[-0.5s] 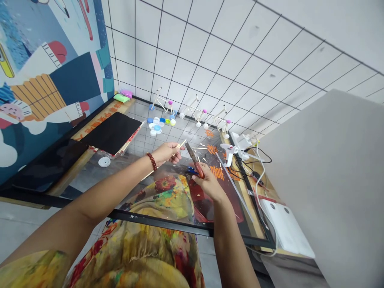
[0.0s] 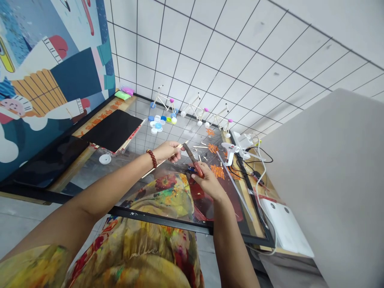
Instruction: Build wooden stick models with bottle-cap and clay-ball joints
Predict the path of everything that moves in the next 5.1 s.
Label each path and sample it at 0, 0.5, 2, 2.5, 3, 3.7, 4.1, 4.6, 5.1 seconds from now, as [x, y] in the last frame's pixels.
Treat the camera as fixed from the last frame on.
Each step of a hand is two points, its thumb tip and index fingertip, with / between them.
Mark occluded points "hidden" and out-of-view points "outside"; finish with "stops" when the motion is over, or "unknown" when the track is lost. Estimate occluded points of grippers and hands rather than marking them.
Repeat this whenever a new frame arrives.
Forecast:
red-handled pliers: [193, 159] [193, 159] [194, 150] [197, 153] [195, 153] [210, 139] [205, 151] [213, 160] [211, 161]
bunch of short wooden sticks: [181, 147] [181, 147] [178, 140] [179, 141] [179, 143] [171, 134] [182, 142] [176, 142] [182, 149]
left hand: [182, 151]/[184, 151] [181, 151]/[184, 152] [179, 140]/[181, 144] [182, 144]/[184, 148] [181, 145]/[182, 150] [179, 134]/[179, 140] [186, 142]/[185, 147] [182, 141]/[181, 146] [188, 154]/[188, 154]
right hand: [193, 175]/[188, 166] [194, 174]/[190, 168] [203, 165]/[197, 163] [202, 167]/[198, 166] [206, 168]/[199, 163] [216, 149]/[214, 147] [206, 164]/[201, 165] [222, 173]/[214, 166] [210, 174]/[205, 167]

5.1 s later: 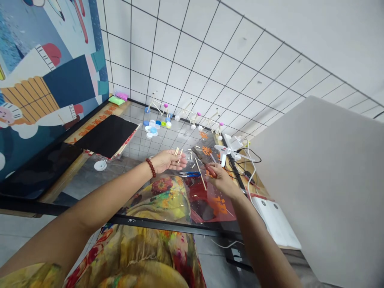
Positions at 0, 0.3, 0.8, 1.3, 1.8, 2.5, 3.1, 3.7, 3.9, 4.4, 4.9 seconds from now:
red-handled pliers: [205, 164] [201, 164] [199, 165] [199, 166] [199, 166] [196, 163] [199, 163] [199, 166] [199, 166] [198, 164] [194, 158]
left hand: [183, 157]/[184, 158] [184, 157]/[184, 160] [185, 160]/[187, 159] [186, 162]/[188, 164] [185, 157]/[188, 161] [182, 153]/[184, 158] [186, 157]/[188, 161] [189, 159]/[188, 165] [186, 159]/[188, 164] [184, 159]/[187, 164] [180, 156]/[183, 160]
right hand: [206, 176]/[201, 170] [203, 177]/[197, 170] [201, 181]/[197, 177] [203, 178]/[198, 174] [202, 179]/[199, 180] [202, 176]/[196, 173] [201, 174]/[200, 171] [201, 179]/[201, 177] [202, 177]/[201, 176] [204, 175]/[199, 171] [204, 170]/[196, 164]

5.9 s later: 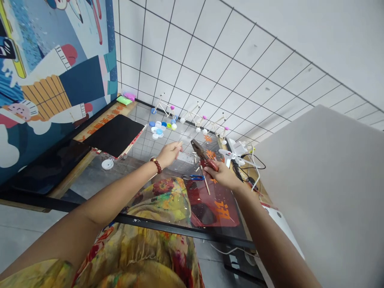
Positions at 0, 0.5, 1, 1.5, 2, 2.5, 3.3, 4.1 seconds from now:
red-handled pliers: [204, 155] [204, 159] [205, 162] [205, 166] [203, 167] [218, 167] [227, 170] [227, 170]
bunch of short wooden sticks: [180, 144] [185, 150] [188, 152] [187, 153] [186, 153] [183, 152] [188, 160] [189, 161]
left hand: [183, 148]/[185, 153] [189, 153]/[192, 154] [191, 156]/[192, 157] [191, 156]/[191, 158] [190, 156]/[190, 158] [187, 155]/[187, 157] [193, 162]/[191, 166] [194, 163]/[189, 169]

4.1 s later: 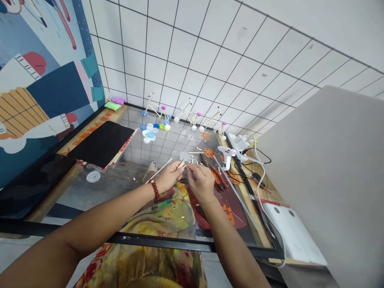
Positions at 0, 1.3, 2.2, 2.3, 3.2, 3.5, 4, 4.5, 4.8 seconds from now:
bunch of short wooden sticks: [181, 165] [187, 170] [187, 174] [186, 174] [186, 172] [185, 176] [184, 171] [186, 170] [188, 175]
left hand: [186, 167]/[183, 173] [193, 175]/[186, 183] [196, 179]/[191, 181] [195, 177]/[192, 180] [192, 175]/[191, 177] [193, 175]/[190, 180] [191, 171]/[189, 174] [193, 175]/[190, 176] [195, 179]/[191, 181]
right hand: [189, 170]/[186, 167] [188, 171]/[187, 170] [190, 172]/[188, 175] [190, 171]/[187, 173] [189, 170]/[187, 169] [187, 171]/[186, 172] [180, 179]/[185, 160] [185, 177]/[187, 160] [192, 170]/[190, 170]

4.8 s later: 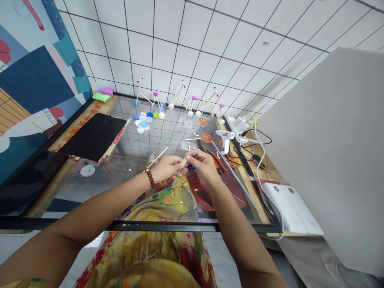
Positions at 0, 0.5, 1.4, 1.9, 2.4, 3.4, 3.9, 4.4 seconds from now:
bunch of short wooden sticks: [184, 162] [190, 162] [155, 133] [159, 138] [163, 143] [166, 144] [155, 146] [158, 150]
long wooden stick: [156, 159] [156, 159] [167, 157] [174, 154] stops
white hot glue gun: [225, 138] [225, 138] [225, 138] [225, 138] [225, 138] [225, 138] [227, 138] [244, 121]
left hand: [191, 165]/[187, 167] [190, 164]/[191, 167] [161, 134]/[159, 134] [165, 136]/[163, 138] [170, 142]/[167, 145] [165, 146]/[165, 148] [154, 139]/[152, 146] [138, 129]/[137, 125]
right hand: [187, 156]/[186, 156] [190, 155]/[192, 160] [175, 177]/[162, 171] [176, 162]/[168, 159] [170, 141]/[166, 141] [169, 138]/[168, 142] [223, 142]/[227, 147] [242, 124]/[237, 126]

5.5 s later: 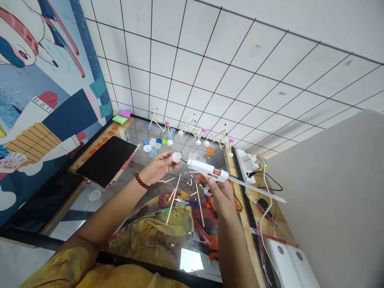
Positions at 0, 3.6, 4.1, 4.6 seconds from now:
white hot glue gun: [208, 170] [201, 169] stops
right hand: [208, 178]/[202, 174] [200, 177]/[194, 174] unknown

